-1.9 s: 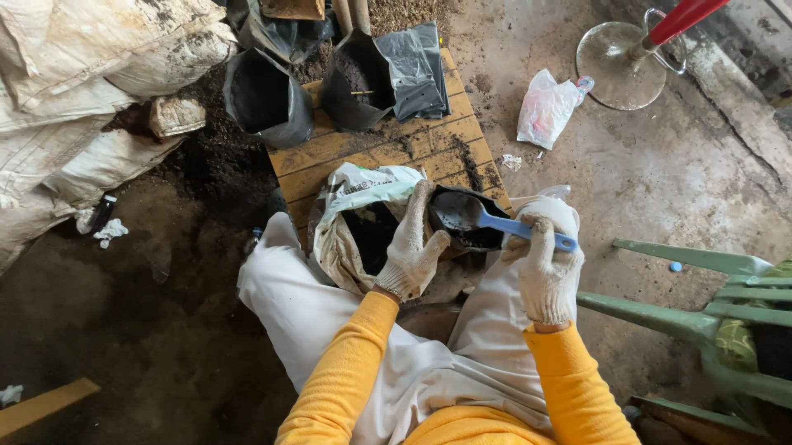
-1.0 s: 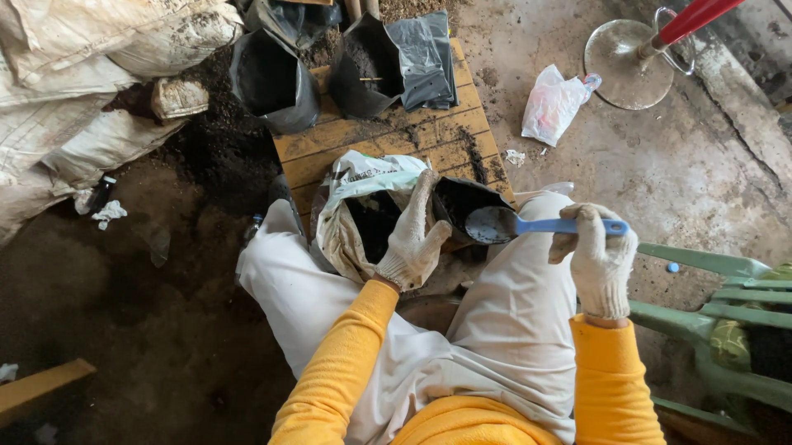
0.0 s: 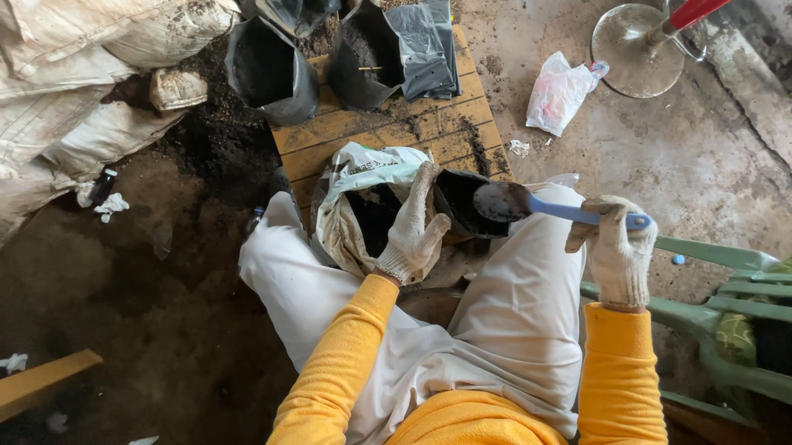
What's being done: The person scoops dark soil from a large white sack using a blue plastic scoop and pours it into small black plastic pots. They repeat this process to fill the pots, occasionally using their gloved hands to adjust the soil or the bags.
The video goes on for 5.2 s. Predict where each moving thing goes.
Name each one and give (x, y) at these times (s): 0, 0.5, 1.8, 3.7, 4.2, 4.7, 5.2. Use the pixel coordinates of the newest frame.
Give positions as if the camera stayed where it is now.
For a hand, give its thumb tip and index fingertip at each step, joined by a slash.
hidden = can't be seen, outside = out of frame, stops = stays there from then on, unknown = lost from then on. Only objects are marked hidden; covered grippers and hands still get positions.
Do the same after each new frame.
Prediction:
blue plastic scoop: (547, 209) (532, 215) (449, 284) (444, 271) (439, 273) (431, 262) (420, 267)
left hand: (444, 218)/(424, 165) (447, 225)/(422, 169) (350, 256)/(338, 229) (351, 216)/(317, 207) (326, 249)/(318, 222) (324, 237)/(316, 215) (331, 239)/(322, 216)
right hand: (616, 206)/(582, 209) (588, 200)/(565, 212) (481, 283)/(466, 278) (468, 290)/(456, 269) (459, 298)/(447, 275) (451, 283)/(437, 272) (437, 283)/(427, 267)

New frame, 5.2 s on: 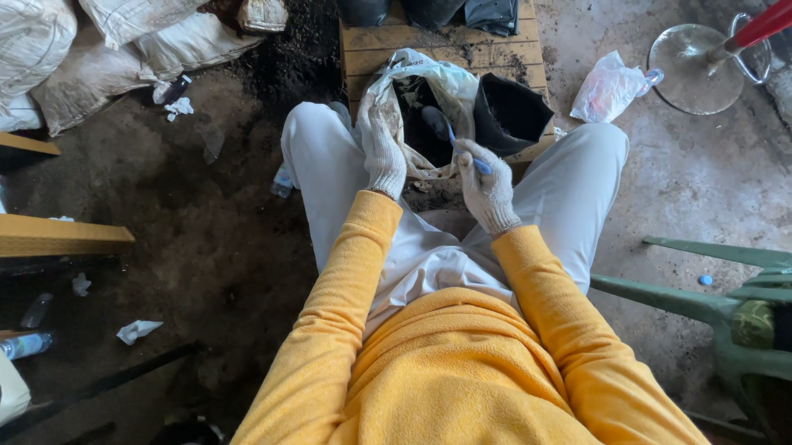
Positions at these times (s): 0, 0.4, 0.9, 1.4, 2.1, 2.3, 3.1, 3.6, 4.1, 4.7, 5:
blue plastic scoop: (452, 136) (461, 137) (464, 150) (471, 146) (466, 144) (486, 137) (542, 132) (538, 134) (536, 138) (550, 140) (541, 143)
left hand: (378, 99)/(372, 88) (371, 92)/(363, 89) (388, 104)/(378, 93) (380, 91)/(369, 87) (377, 108)/(375, 89) (406, 116)/(388, 89) (436, 128)/(423, 98) (431, 127)/(418, 96) stops
right hand: (464, 153)/(458, 140) (482, 152)/(469, 143) (483, 150)/(470, 148) (506, 139)/(488, 137) (512, 140)/(491, 139) (541, 139)/(515, 137) (552, 162)/(540, 150) (548, 168)/(536, 150) (540, 167)/(525, 156) (575, 165)/(558, 156) (569, 157)/(555, 155)

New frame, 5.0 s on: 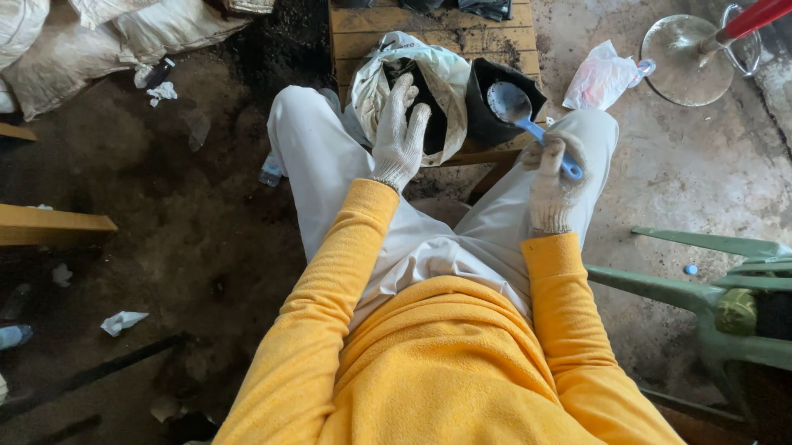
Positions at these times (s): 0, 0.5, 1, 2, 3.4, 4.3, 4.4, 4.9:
blue plastic scoop: (531, 126) (538, 121) (533, 115) (547, 124) (553, 122) (552, 113) (554, 111) (562, 110)
right hand: (559, 139)/(546, 138) (576, 122)/(546, 131) (571, 113)/(544, 130) (584, 126)/(550, 137) (627, 131)/(575, 128) (638, 111)/(582, 114) (638, 120)/(587, 116) (636, 122)/(590, 114)

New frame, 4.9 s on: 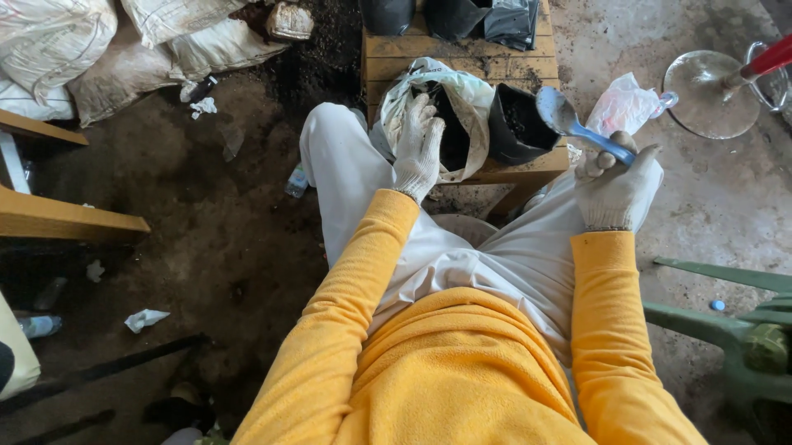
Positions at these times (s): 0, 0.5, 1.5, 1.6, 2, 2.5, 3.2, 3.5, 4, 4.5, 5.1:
blue plastic scoop: (583, 132) (579, 133) (570, 136) (570, 135) (569, 135) (552, 135) (561, 140) (565, 133) (583, 109) (584, 107) (551, 130)
right hand: (657, 146)/(611, 137) (644, 145)/(604, 137) (651, 162)/(606, 140) (661, 168)/(604, 141) (664, 161)/(603, 137) (603, 138)/(582, 137) (606, 146)/(585, 144) (605, 133)/(580, 134) (630, 80)/(604, 97) (633, 95)/(612, 95) (592, 139)/(574, 133)

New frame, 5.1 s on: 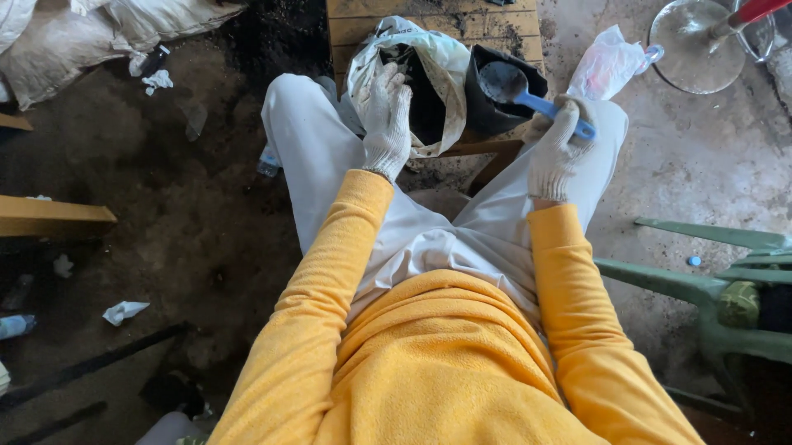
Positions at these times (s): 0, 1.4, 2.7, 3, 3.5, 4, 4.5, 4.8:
blue plastic scoop: (530, 100) (553, 107) (454, 136) (453, 134) (453, 134) (466, 124) (474, 135) (477, 134)
left hand: (400, 87)/(391, 65) (390, 85)/(384, 67) (377, 89)/(385, 76) stops
right hand: (574, 110)/(555, 102) (604, 118)/(589, 115) (467, 156)/(455, 144) (465, 155)/(453, 140) (463, 155)/(451, 137) (478, 147)/(463, 133) (499, 141)/(473, 135) (510, 136)/(475, 135)

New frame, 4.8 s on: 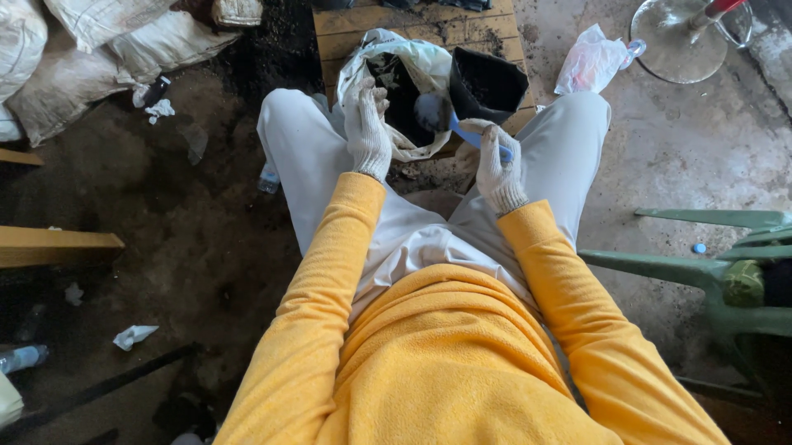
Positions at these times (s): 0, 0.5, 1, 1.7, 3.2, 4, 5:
blue plastic scoop: (459, 129) (451, 141) (445, 138) (448, 133) (526, 106) (501, 119) (515, 104)
left hand: (362, 94)/(370, 83) (361, 94)/(368, 82) (363, 93)/(370, 83) (362, 92)/(366, 79) (461, 144)/(464, 99) (458, 142)/(456, 96) (456, 140)/(454, 96)
right hand: (490, 126)/(458, 130) (479, 133)/(451, 140) (495, 124)/(460, 129) (496, 121)/(460, 126) (538, 135)/(522, 121) (519, 139)/(498, 130) (556, 112)/(530, 110)

